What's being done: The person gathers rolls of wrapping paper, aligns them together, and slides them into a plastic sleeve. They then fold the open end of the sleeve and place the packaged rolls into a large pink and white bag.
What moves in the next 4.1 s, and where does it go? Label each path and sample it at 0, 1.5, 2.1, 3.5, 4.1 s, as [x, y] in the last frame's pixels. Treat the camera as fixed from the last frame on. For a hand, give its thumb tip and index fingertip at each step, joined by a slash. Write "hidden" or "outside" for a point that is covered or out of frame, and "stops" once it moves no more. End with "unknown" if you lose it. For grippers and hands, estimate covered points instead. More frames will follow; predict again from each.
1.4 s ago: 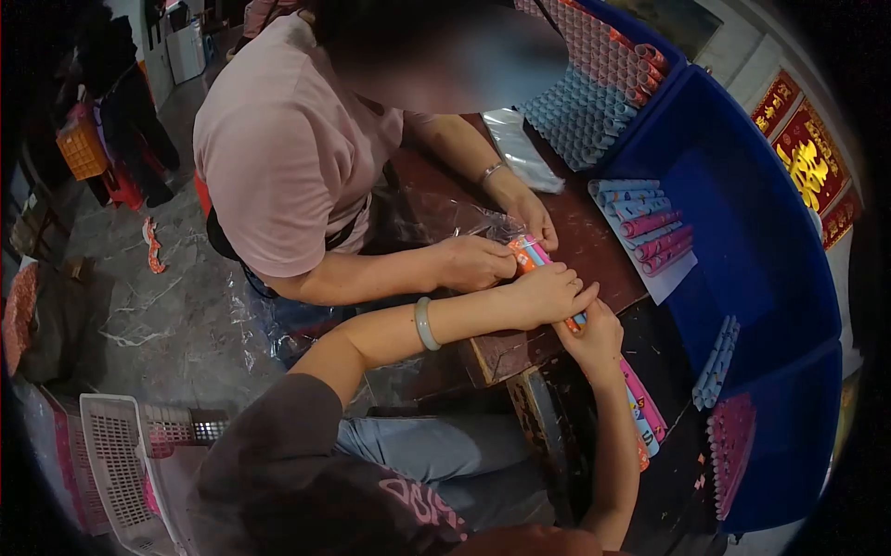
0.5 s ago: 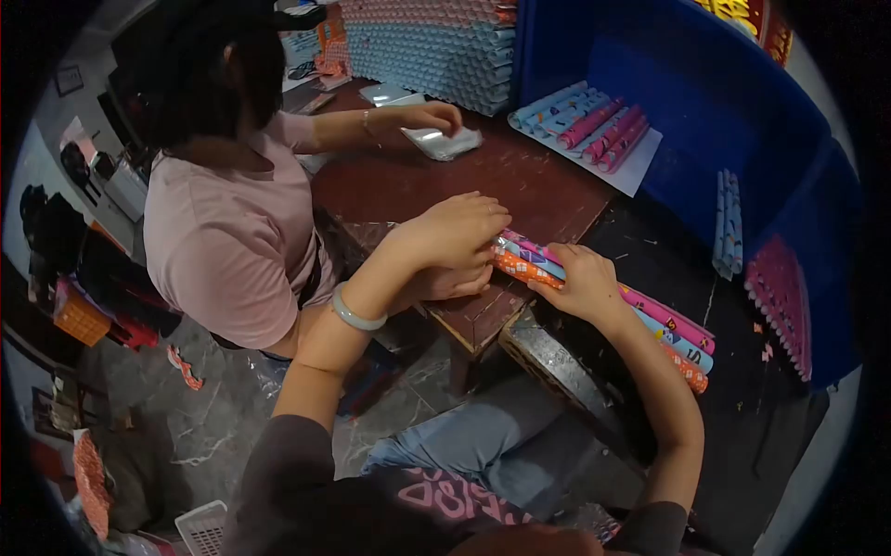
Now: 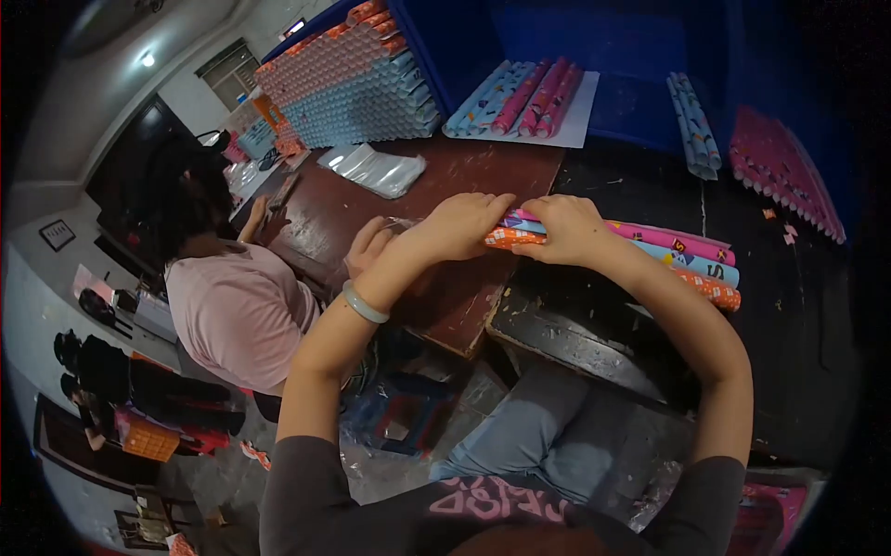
bundle of three wrapping paper rolls (pink, blue, orange): [592, 242] [643, 281] [641, 280] [611, 264] [619, 270]
clear plastic sleeve: [401, 234] [490, 249] [503, 252] [611, 260] [639, 271]
left hand: [485, 249]/[509, 205] [619, 311]/[642, 228] [627, 305]/[639, 253] [662, 324]/[686, 271] [690, 344]/[712, 276]
right hand: [520, 251]/[531, 218] [775, 278]/[768, 272] [782, 289]/[776, 276] [751, 293]/[742, 276] [759, 340]/[760, 346]

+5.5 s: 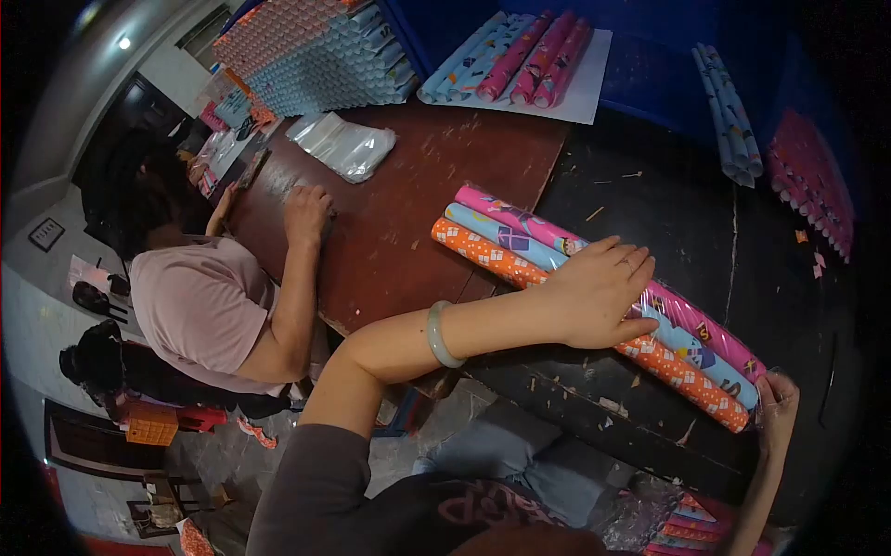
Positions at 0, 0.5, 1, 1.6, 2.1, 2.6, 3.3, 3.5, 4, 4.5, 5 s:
bundle of three wrapping paper rolls (pink, blue, orange): [613, 296] [607, 296] [601, 294] [636, 312] [625, 309] [615, 306] [601, 294] stops
clear plastic sleeve: [621, 302] [617, 304] [616, 301] [643, 320] [633, 317] [625, 312] [616, 300] stops
left hand: [647, 324]/[646, 260] [660, 335]/[663, 271] [660, 333]/[662, 269] [659, 329]/[669, 268] unknown
right hand: [764, 379]/[767, 379] [770, 384]/[773, 383] [766, 400]/[769, 393] [745, 401]/[748, 409] [764, 413]/[763, 397] [751, 404]/[746, 408] [767, 386]/[765, 395] [757, 403]/[759, 401] [753, 400]/[757, 403] [756, 403]/[762, 401] [753, 427]/[760, 422]

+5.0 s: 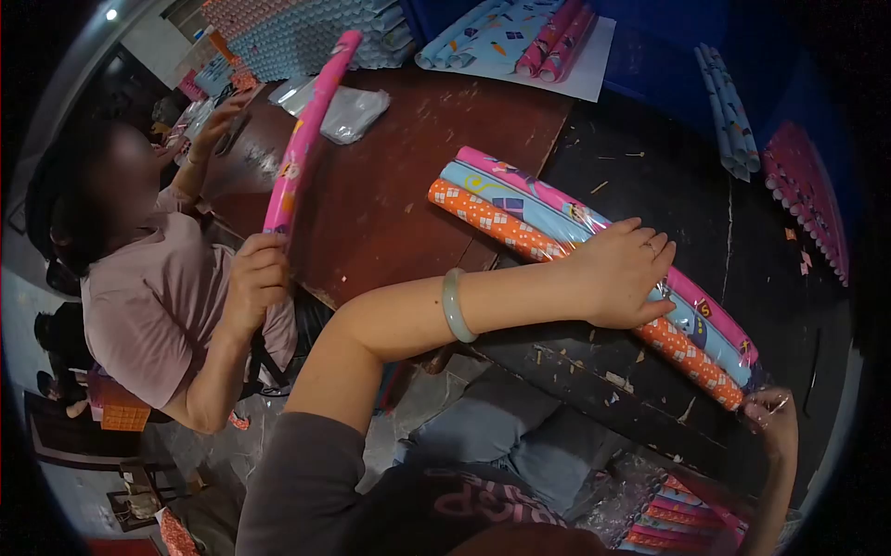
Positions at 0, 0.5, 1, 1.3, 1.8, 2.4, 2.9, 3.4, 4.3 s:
bundle of three wrapping paper rolls (pink, blue, orange): [607, 263] [607, 261] [631, 285] [635, 287] [634, 285] [622, 272] [612, 261] [608, 255] [605, 256]
clear plastic sleeve: [618, 271] [618, 269] [640, 292] [645, 295] [642, 292] [620, 272] [625, 268] stops
right hand: [746, 409]/[753, 404] [743, 397]/[741, 402] [727, 416]/[722, 413] [739, 392]/[730, 409] [735, 416]/[735, 410] [743, 396]/[744, 404] [737, 409]/[737, 410] [739, 410]/[739, 407] [744, 404]/[745, 406]

